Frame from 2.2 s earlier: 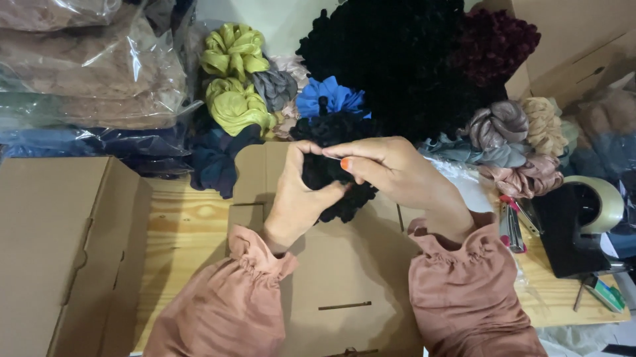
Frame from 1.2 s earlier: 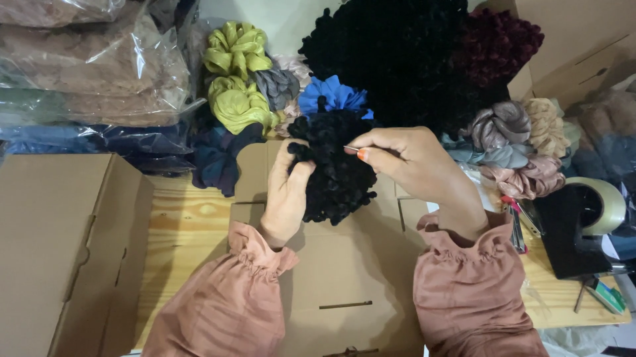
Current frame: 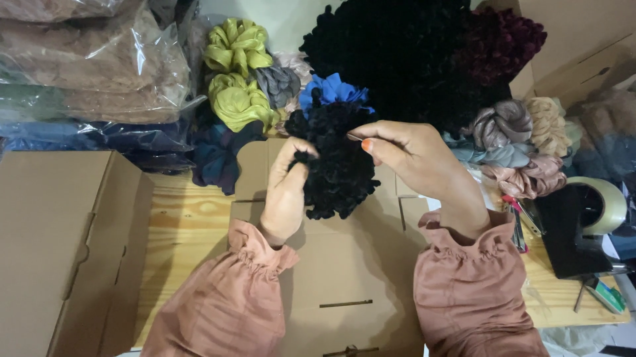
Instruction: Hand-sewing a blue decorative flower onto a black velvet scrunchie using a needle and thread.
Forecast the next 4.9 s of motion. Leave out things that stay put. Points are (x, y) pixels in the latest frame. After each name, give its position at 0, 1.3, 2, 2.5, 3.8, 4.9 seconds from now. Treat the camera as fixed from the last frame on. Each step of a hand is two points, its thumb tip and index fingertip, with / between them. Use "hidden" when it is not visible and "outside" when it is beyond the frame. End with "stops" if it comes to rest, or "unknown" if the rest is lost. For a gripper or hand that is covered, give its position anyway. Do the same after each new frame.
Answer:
thin metal needle-like tool: (356, 138) (345, 162) (358, 144) (352, 152) (357, 146) (360, 140)
left hand: (306, 161)/(310, 153) (309, 153)/(312, 139) (311, 173)/(302, 152) (311, 172)/(301, 153) (315, 174)/(306, 151) (309, 166)/(302, 154)
right hand: (371, 139)/(348, 130) (358, 161)/(337, 151) (372, 145)/(349, 136) (366, 150)/(342, 146) (373, 147)/(346, 136) (374, 145)/(349, 132)

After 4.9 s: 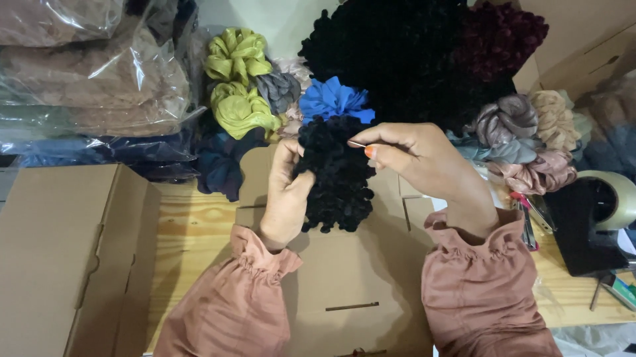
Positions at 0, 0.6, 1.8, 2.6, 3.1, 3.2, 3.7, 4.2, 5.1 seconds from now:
black velvet scrunchie: (335, 174) (331, 177) (333, 171) (328, 157) (320, 148) (325, 151) (325, 155) (325, 152) (321, 156)
thin metal needle-like tool: (358, 144) (353, 152) (347, 152) (346, 154) (348, 163) (338, 169) (343, 155) (346, 169) (349, 165)
left hand: (310, 170)/(301, 159) (313, 161)/(300, 155) (308, 156)/(309, 144) (318, 160)/(304, 158) (319, 158)/(300, 146) (329, 173)/(310, 152) (330, 170)/(313, 153) (324, 167)/(309, 166) (326, 170)/(334, 143)
right hand: (372, 148)/(347, 136) (368, 152)/(344, 144) (361, 152)/(339, 142) (361, 153)/(336, 146) (361, 166)/(337, 158) (354, 169)/(326, 163) (357, 157)/(335, 146) (361, 170)/(336, 164) (368, 167)/(343, 155)

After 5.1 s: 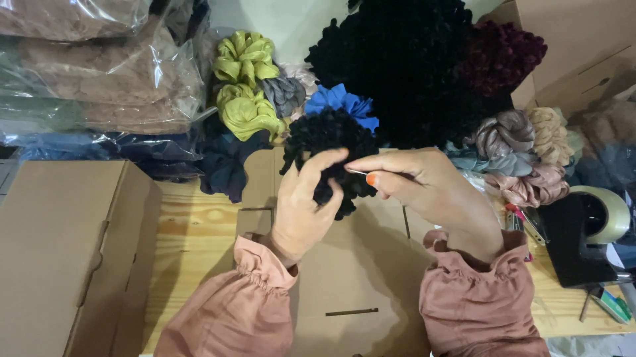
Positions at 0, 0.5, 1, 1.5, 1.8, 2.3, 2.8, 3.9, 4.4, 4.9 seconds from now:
left hand: (334, 176)/(344, 150) (336, 186)/(336, 176) (320, 159)/(304, 180) (316, 168)/(312, 150) (318, 168)/(326, 155) (327, 173)/(312, 159) (337, 182)/(338, 164) (336, 181)/(346, 149) (323, 176)/(331, 144) (324, 171)/(315, 157)
right hand: (376, 174)/(352, 162) (377, 166)/(354, 155) (362, 170)/(343, 159) (373, 167)/(350, 152) (367, 179)/(346, 164) (380, 168)/(355, 158) (379, 162)/(353, 149) (376, 166)/(350, 162) (377, 164)/(352, 156) (371, 174)/(346, 164)

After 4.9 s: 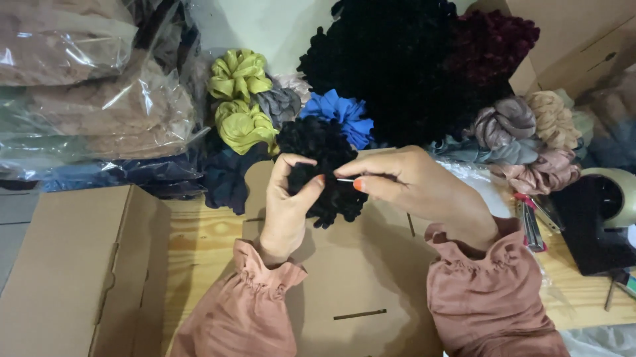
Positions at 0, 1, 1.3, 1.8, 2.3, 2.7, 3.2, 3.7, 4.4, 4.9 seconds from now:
black velvet scrunchie: (321, 171) (326, 170) (322, 172) (326, 177) (325, 177) (325, 177) (326, 176) (324, 176) (325, 178) (329, 184)
thin metal needle-like tool: (346, 179) (343, 180) (344, 182) (349, 165) (346, 178) (345, 169) (347, 170) (350, 157) (341, 180) (346, 163)
left hand: (318, 177)/(308, 165) (301, 180)/(300, 171) (316, 176)/(300, 178) (315, 176)/(286, 156) (306, 171)/(307, 167) (318, 178)/(306, 174) (309, 178)/(295, 159) (313, 181)/(309, 159) (321, 174)/(307, 175) (332, 185)/(320, 181)
right hand: (359, 178)/(334, 170) (355, 177)/(333, 165) (356, 180)/(329, 168) (361, 165)/(340, 159) (358, 175)/(333, 167) (355, 171)/(334, 163) (360, 166)/(339, 166) (365, 159)/(341, 148) (356, 178)/(329, 168) (365, 164)/(337, 151)

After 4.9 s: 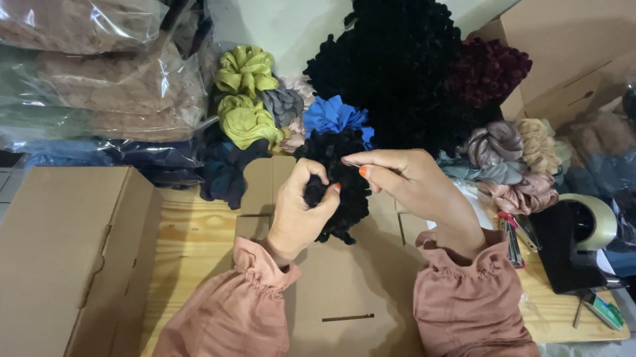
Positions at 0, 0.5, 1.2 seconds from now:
black velvet scrunchie: (333, 184) (331, 181) (327, 173)
left hand: (336, 186)/(324, 181) (324, 179)/(314, 168) (304, 162)/(318, 169)

